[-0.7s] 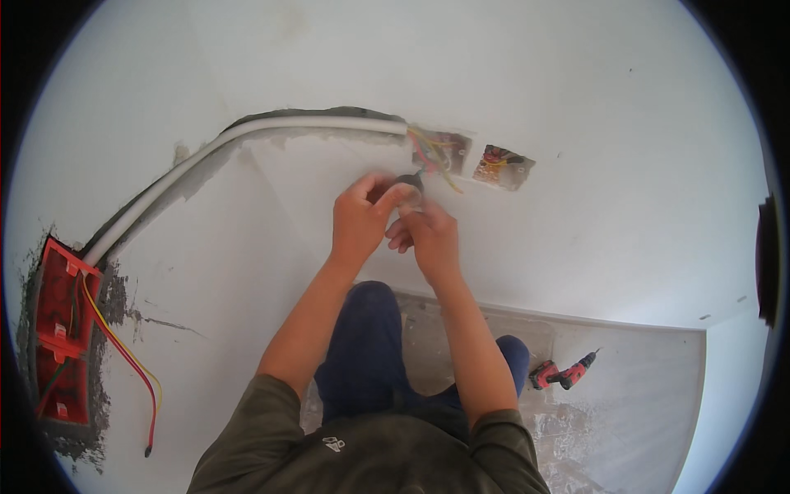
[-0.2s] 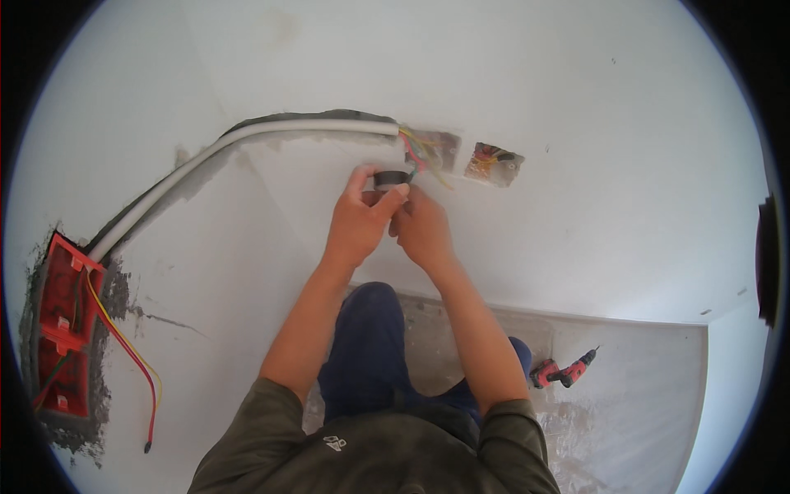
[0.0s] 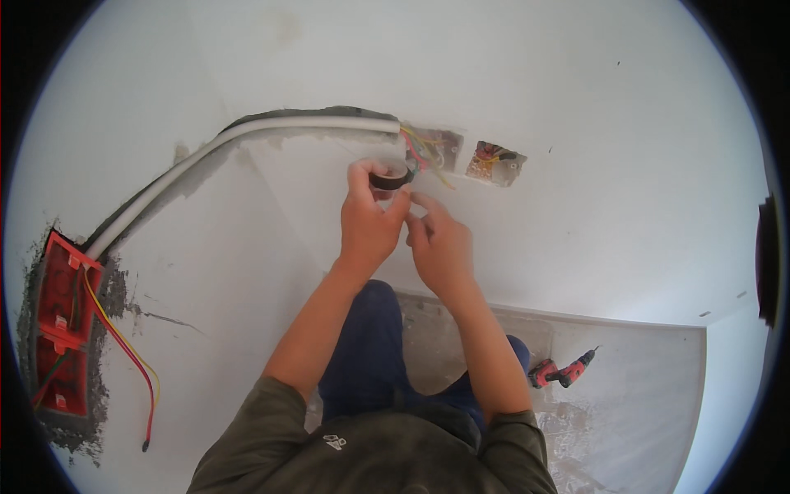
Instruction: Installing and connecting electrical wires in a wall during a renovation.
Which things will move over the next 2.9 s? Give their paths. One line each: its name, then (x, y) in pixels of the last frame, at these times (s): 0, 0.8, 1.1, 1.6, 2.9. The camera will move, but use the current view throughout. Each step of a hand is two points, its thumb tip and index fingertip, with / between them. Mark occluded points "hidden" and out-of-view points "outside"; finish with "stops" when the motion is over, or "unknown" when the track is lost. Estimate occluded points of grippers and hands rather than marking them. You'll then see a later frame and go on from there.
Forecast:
roll of black electrical tape: (389, 177) (425, 195) (408, 200) (403, 179) hidden
left hand: (408, 188)/(385, 168) (397, 202)/(402, 184) (395, 205)/(402, 196) (391, 192)/(402, 163) (407, 177)/(400, 182)
right hand: (410, 219)/(414, 199) (420, 210)/(430, 204) (403, 215)/(405, 204) (415, 214)/(429, 169) (422, 180)/(411, 211)

